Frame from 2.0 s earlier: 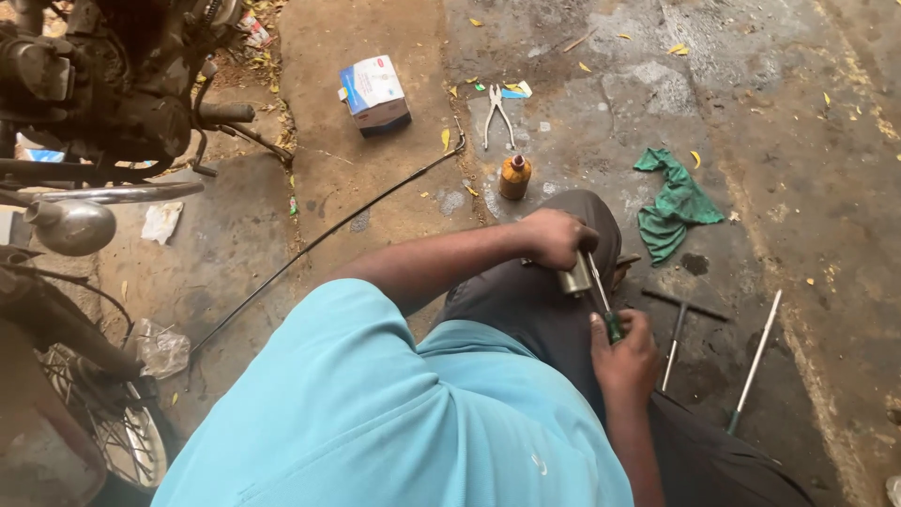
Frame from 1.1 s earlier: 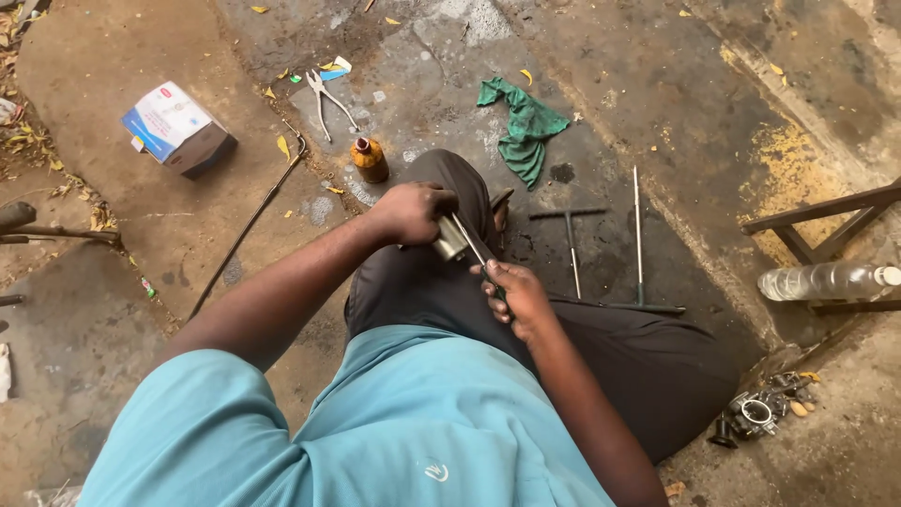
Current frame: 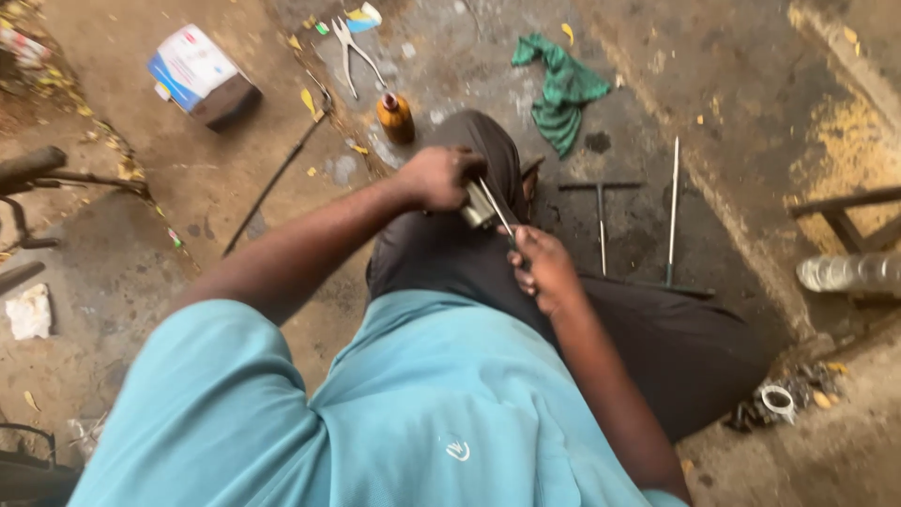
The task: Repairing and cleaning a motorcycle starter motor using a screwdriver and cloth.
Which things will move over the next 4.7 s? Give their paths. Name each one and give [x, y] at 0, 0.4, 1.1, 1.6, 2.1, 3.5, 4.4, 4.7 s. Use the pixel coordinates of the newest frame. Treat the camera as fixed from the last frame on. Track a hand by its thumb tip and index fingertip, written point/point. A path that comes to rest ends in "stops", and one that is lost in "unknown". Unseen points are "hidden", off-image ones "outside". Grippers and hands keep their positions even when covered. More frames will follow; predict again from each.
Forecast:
metal starter motor: [473, 201] [473, 199] [465, 190] [468, 181] [468, 183] [471, 184] stops
green-handled screwdriver: [508, 230] [511, 231] [509, 217] [499, 231] [492, 232] [490, 231] [485, 219] [491, 223]
left hand: [462, 197]/[479, 175] [465, 191]/[479, 172] [472, 146]/[476, 155] [460, 153]/[476, 154] [461, 145]/[468, 155] [465, 140]/[468, 155] [463, 136]/[464, 153] [462, 133]/[461, 150]
right hand: [520, 232]/[517, 225] [520, 229]/[513, 224] [518, 226]/[506, 219] [500, 246]/[501, 223] [493, 246]/[495, 225] [492, 249]/[494, 229] [489, 242]/[486, 215] [488, 240]/[486, 217]

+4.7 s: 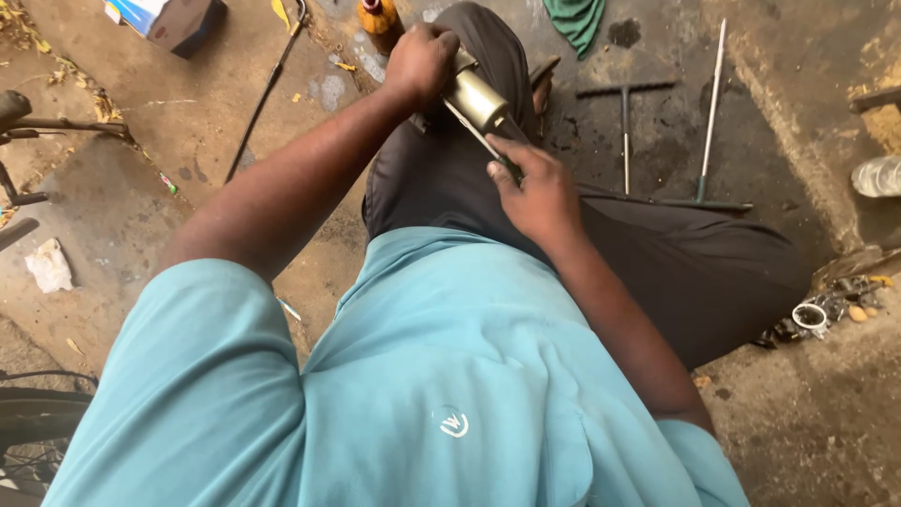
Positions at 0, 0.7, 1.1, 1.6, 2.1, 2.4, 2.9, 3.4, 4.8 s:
metal starter motor: [467, 92] [479, 90] [484, 81] [482, 106] [452, 114] [456, 90] [447, 82] [457, 131] [437, 123]
green-handled screwdriver: [490, 148] [478, 154] [483, 130] [499, 158] [558, 132] [570, 125] [553, 144] [517, 166] [497, 165]
left hand: [448, 36]/[450, 57] [465, 77]/[485, 64] [481, 40]/[472, 51] [491, 74]/[475, 59] [463, 102]/[434, 68] [438, 120]/[435, 34] [451, 92]/[422, 47] [432, 132]/[468, 99] [459, 78]/[468, 90]
right hand: [487, 168]/[484, 141] [482, 178]/[477, 146] [494, 159]/[483, 126] [498, 179]/[500, 146] [549, 154]/[560, 134] [557, 155]/[563, 141] [545, 168]/[551, 149] [516, 183]/[521, 158] [493, 180]/[517, 160]

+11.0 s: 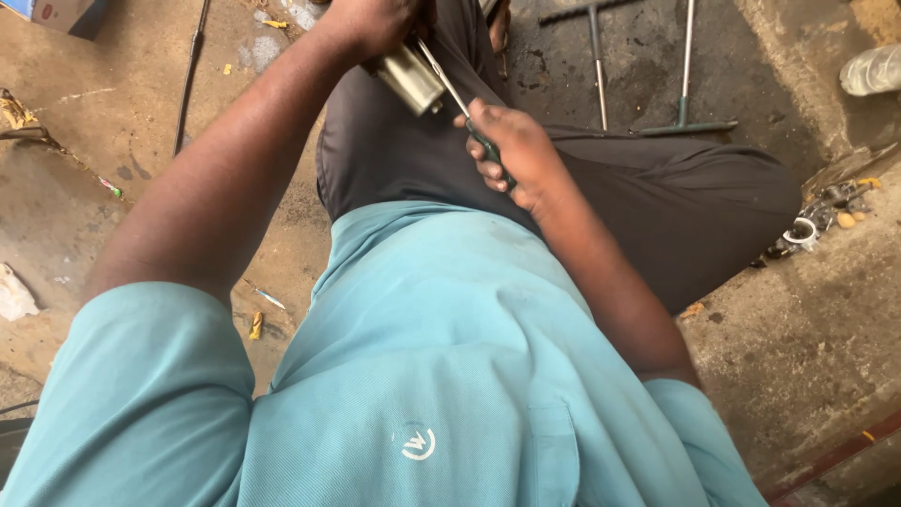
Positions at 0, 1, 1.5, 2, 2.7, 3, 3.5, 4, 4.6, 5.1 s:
metal starter motor: [404, 73] [408, 71] [402, 72] [407, 78] [430, 71] [418, 97] [424, 64] [470, 48] [472, 63] [439, 64]
green-handled screwdriver: [467, 117] [469, 105] [469, 101] [476, 116] [498, 97] [489, 132] [532, 94] [518, 100] stops
left hand: [415, 29]/[424, 22] [430, 8]/[431, 20] [424, 9]/[421, 27] [425, 14]/[426, 31] [486, 4]/[461, 15] [448, 35]/[435, 49] [435, 36]/outside [468, 100]/outside [469, 112]/outside [456, 116]/outside
right hand: [478, 111]/[467, 128] [472, 113]/[465, 103] [475, 106]/[466, 109] [479, 106]/[471, 91] [490, 121]/[490, 89] [493, 142]/[481, 125] [525, 112]/[515, 99] stops

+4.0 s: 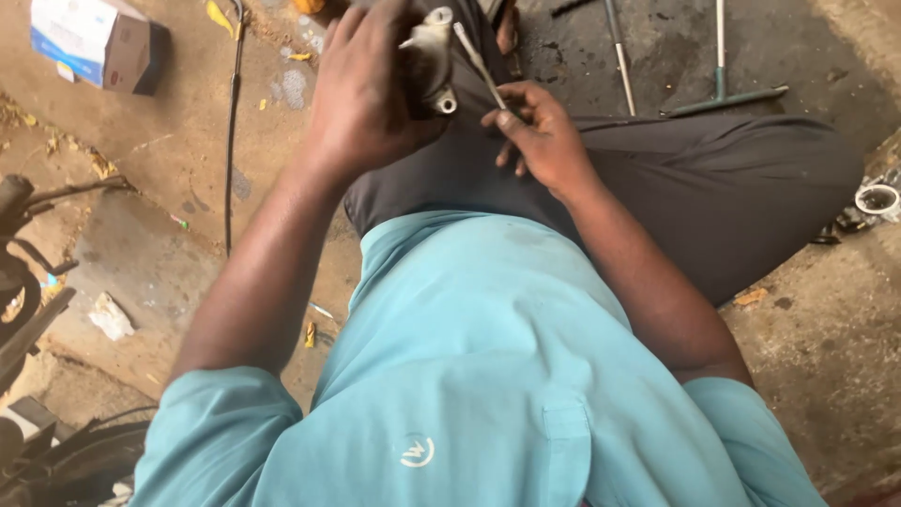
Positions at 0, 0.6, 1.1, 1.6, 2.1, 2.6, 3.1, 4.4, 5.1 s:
metal starter motor: [425, 62] [432, 75] [399, 84] [401, 103] [410, 111] [415, 95] [405, 80] [380, 87] [390, 94]
green-handled screwdriver: [497, 96] [502, 96] [499, 92] [500, 88] [496, 86] [498, 89] [496, 92] [456, 116] [462, 140]
left hand: [438, 111]/outside [444, 121]/outside [432, 127]/[324, 7] [433, 149]/[335, 23] [439, 155]/[350, 34] [443, 140]/[361, 20] [430, 120]/[379, 40] [354, 43]/[357, 40] [363, 53]/[371, 47]
right hand: [500, 116]/[498, 94] [505, 112]/[503, 91] [503, 111]/[499, 92] [502, 108]/[500, 87] [499, 107]/[497, 86] [500, 108]/[498, 88] [498, 110]/[497, 91] [464, 136]/[458, 109] [473, 140]/[443, 136]

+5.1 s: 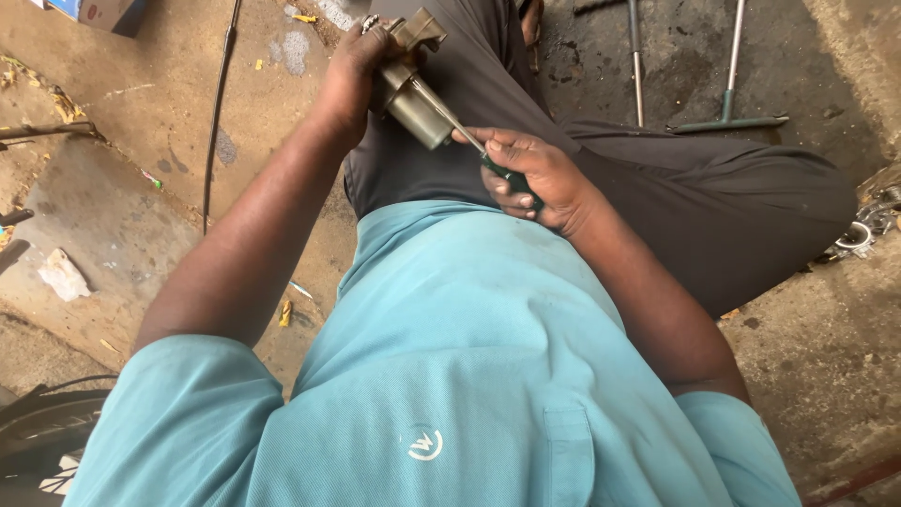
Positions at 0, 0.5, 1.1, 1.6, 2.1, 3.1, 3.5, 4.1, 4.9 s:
metal starter motor: [408, 85] [409, 77] [405, 75] [411, 76] [398, 78] [400, 67] [431, 81] [431, 85] [423, 81]
green-handled screwdriver: [477, 145] [466, 108] [472, 126] [472, 124] [465, 123] [469, 132] [497, 118] [516, 99] [508, 73]
left hand: [388, 38]/[396, 34] [387, 25]/[396, 30] [384, 26]/[387, 27] [389, 25]/[393, 31] [379, 28]/[384, 33] [376, 14]/[385, 22] [408, 22]/[395, 24] [438, 47]/[425, 29] [426, 40]/[419, 30]
right hand: [490, 147]/[458, 137] [476, 141]/[467, 98] [476, 142]/[469, 101] [478, 145]/[475, 113] [471, 139]/[468, 111] [478, 129]/[462, 123] [506, 130]/[501, 106] [555, 97]/[538, 87] [550, 81]/[550, 87]

